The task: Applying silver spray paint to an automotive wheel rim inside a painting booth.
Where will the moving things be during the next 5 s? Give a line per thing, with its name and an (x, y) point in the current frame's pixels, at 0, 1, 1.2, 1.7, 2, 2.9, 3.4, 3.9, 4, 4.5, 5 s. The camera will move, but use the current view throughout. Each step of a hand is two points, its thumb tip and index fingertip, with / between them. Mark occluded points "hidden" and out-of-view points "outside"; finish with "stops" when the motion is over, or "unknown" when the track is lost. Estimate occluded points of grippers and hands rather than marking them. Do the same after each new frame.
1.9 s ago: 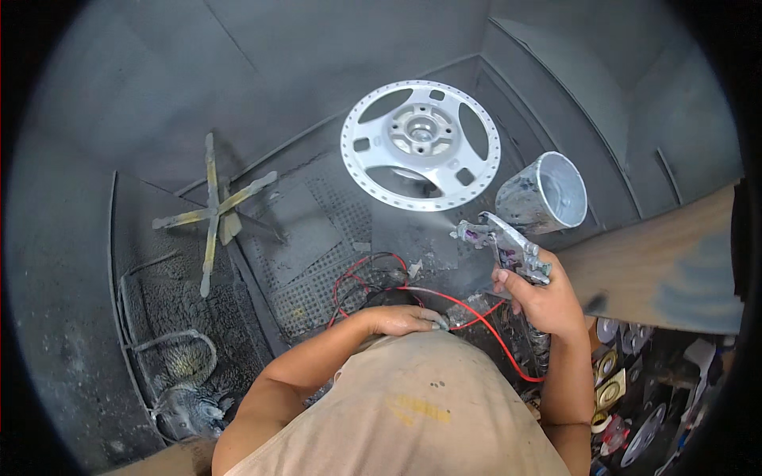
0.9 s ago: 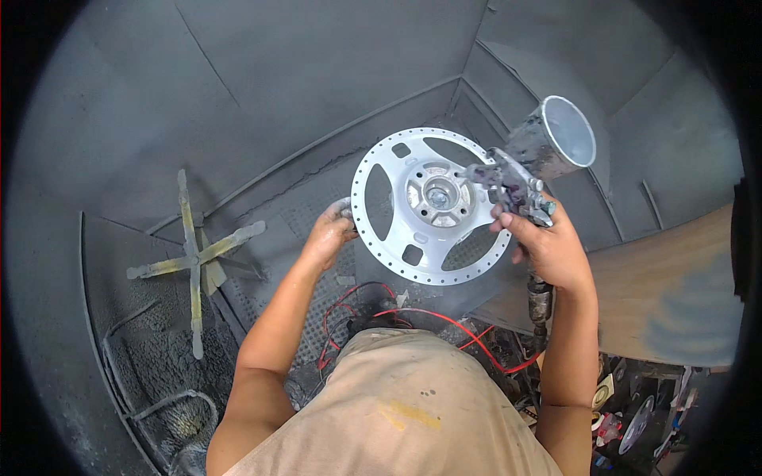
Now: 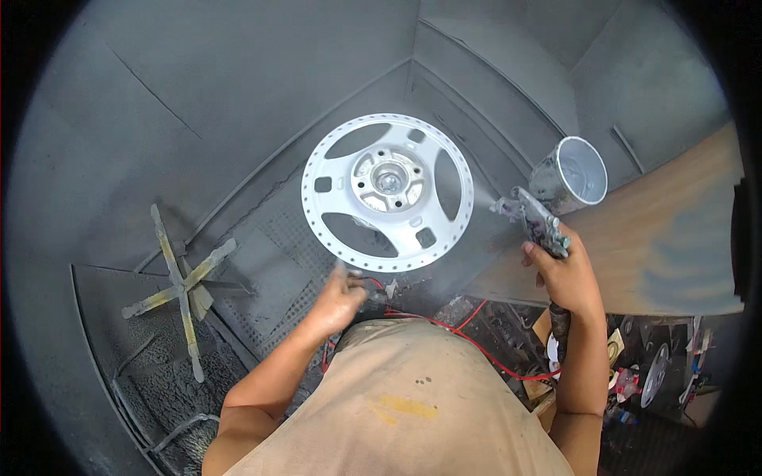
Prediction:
spray gun with metal cup: (544, 212) (544, 269) (523, 282) (557, 263) (523, 293) (526, 303) (566, 267) (516, 312) (524, 305) (542, 285) (506, 186)
left hand: (364, 292)/(354, 254) (366, 287)/(368, 259) (399, 308)/(396, 275) (377, 289)/(373, 256) (398, 312)/(400, 277) (403, 328)/(409, 298) (355, 273)/(352, 246) (411, 331)/(425, 310) (407, 329)/(421, 311) (403, 333)/(414, 320) (329, 338)/(326, 334)
right hand: (529, 246)/(530, 235) (527, 312)/(524, 302) (512, 330)/(506, 316) (538, 302)/(537, 296) (512, 335)/(504, 321) (511, 346)/(506, 318) (545, 305)/(544, 296) (509, 351)/(502, 337) (513, 342)/(511, 331) (527, 325)/(526, 317) (491, 226)/(489, 226)

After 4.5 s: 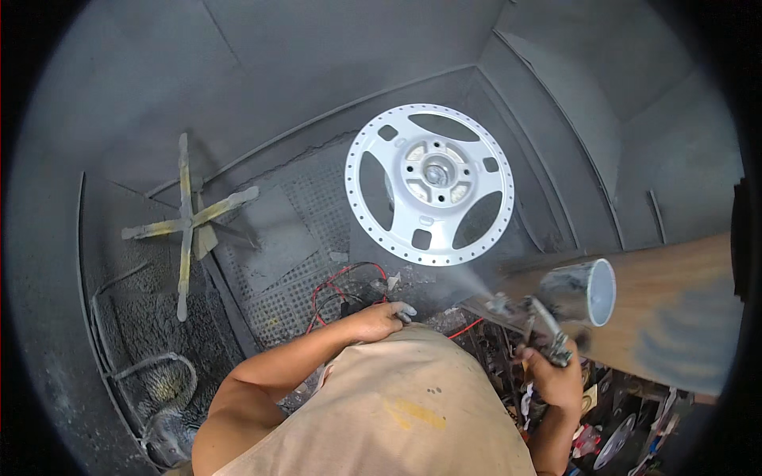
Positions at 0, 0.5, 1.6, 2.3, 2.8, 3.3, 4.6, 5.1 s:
spray gun with metal cup: (550, 313) (545, 206) (501, 361) (406, 351) (267, 418) (158, 420) (156, 445) (156, 445)
left hand: (398, 326)/(413, 315) (319, 312)/(318, 308) (349, 375)/(336, 379) (296, 453)/(293, 454) (367, 464)/(365, 461) outside (319, 459)/(313, 450) (348, 429)/(341, 420)
right hand: (526, 348)/(526, 340) (522, 241)/(519, 241) (479, 376)/(480, 360) (413, 364)/(407, 354) (287, 421)/(281, 409) (153, 419)/(155, 413) (407, 426)/(413, 416) (447, 431)/(454, 421)

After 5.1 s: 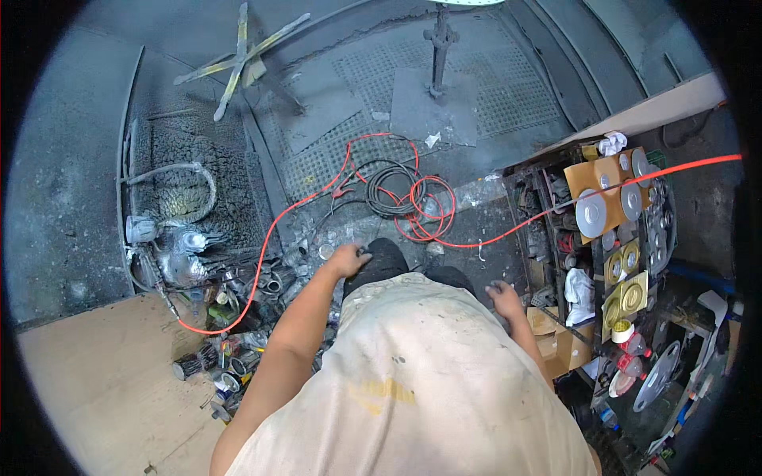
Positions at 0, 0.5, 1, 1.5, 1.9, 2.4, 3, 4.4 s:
coiled dark grey hose: (394, 190) (394, 190) (394, 190) (394, 190) (394, 190) (398, 191) (388, 223) (374, 373)
left hand: (368, 257)/(363, 248) (353, 254)/(346, 250) (360, 260)/(356, 260) (455, 378)/(455, 385) (457, 396)/(463, 401) (474, 409)/(484, 409) (444, 317)/(437, 317) (315, 418)/(320, 405)
right hand: (486, 286)/(494, 280) (488, 240)/(491, 239) (472, 199)/(479, 199) (445, 208)/(451, 204) (415, 217)/(420, 212) (410, 220)/(410, 203) (405, 247)/(406, 238) (363, 227)/(366, 240)

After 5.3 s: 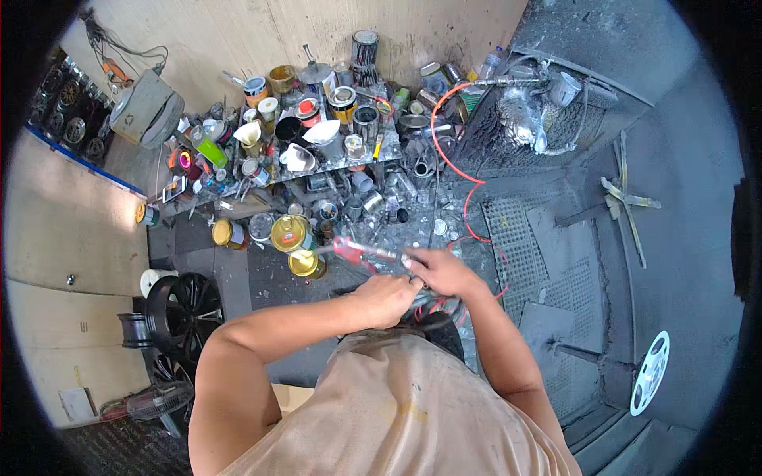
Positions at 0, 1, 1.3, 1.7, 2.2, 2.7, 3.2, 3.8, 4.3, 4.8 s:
coiled dark grey hose: (399, 312) (356, 132) outside outside outside outside outside outside outside outside
left hand: (395, 303)/(406, 287) (300, 175)/(296, 136) (248, 30)/outside (304, 5)/outside outside outside outside outside (420, 88)/(423, 66) (518, 183)/(525, 179)
right hand: (410, 263)/(411, 252) (506, 171)/(498, 165) (486, 182)/(480, 179) (404, 162)/(400, 148) (419, 68)/(416, 71) (397, 59)/(401, 55) (461, 164)/(459, 162) (459, 175)/(459, 178) (456, 228)/(460, 229) (460, 318)/(457, 321)

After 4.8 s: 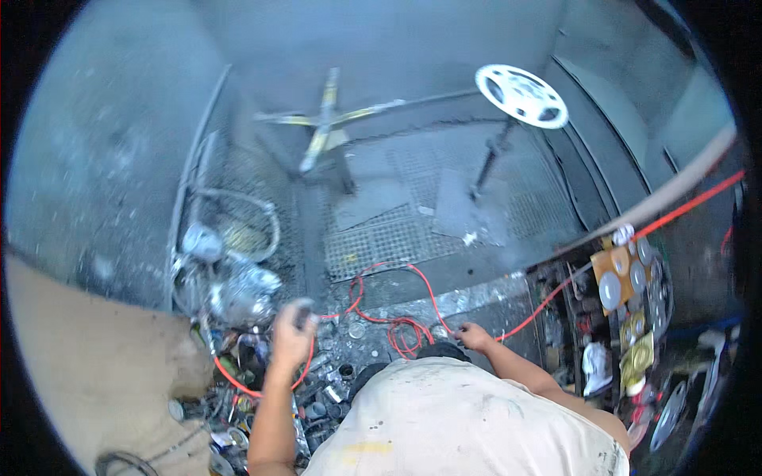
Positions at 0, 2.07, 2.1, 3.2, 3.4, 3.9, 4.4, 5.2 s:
silver three-spoke wheel rim: (523, 95) (542, 37) (544, 30) (528, 94) stops
spray gun with metal cup: (198, 256) (198, 256) (198, 256) (198, 256) (198, 256) (198, 256) (198, 256) (215, 255)
left hand: (314, 323)/(308, 310) (476, 8)/(500, 23) outside/(499, 13) (452, 123)/(454, 137) (447, 235)/(440, 244) (447, 270)/(450, 278) (339, 302)/(335, 303) (231, 323)/(221, 333)
right hand: (453, 335)/(456, 333) (622, 75)/(599, 72) (627, 73)/(604, 67) (572, 173)/(554, 181) (528, 256)/(524, 262) (533, 262)/(530, 267) (483, 289)/(485, 288) (403, 302)/(402, 293)

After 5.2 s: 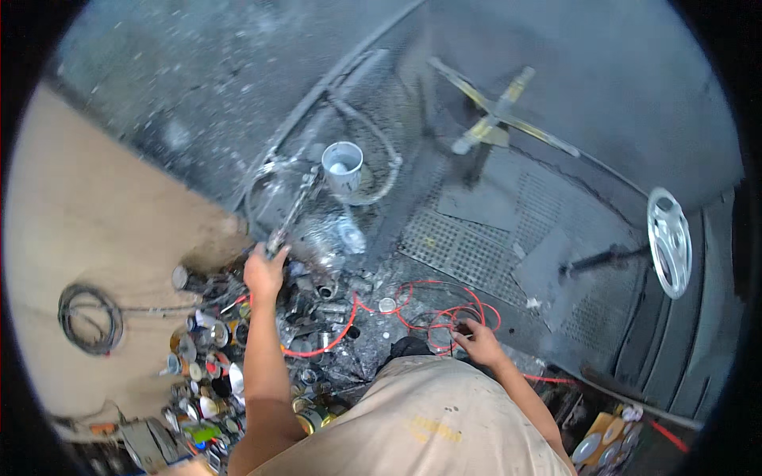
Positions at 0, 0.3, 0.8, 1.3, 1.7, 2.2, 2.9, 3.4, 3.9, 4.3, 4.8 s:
spray gun with metal cup: (319, 178) (484, 219) (660, 329) (679, 320) (690, 277) (689, 244) (699, 285) (702, 282) (699, 273) (694, 257) (703, 328)
left hand: (289, 249)/(272, 250) (417, 283)/(400, 278) (593, 358)/(589, 341) (629, 294)/(640, 279) (643, 257)/(651, 252) (654, 235)/(659, 228) (666, 269)/(672, 264) (645, 286)/(642, 300) (643, 289)/(639, 306) (636, 299)/(627, 307) (632, 356)/(637, 354)
right hand: (455, 334)/(459, 323) (485, 303)/(493, 284) (639, 319)/(647, 317) (654, 331)/(658, 319) (666, 300)/(667, 290) (675, 274)/(675, 271) (684, 304)/(686, 303) (688, 303)/(689, 303) (687, 299)/(688, 297) (680, 288)/(679, 287) (681, 335)/(679, 332)

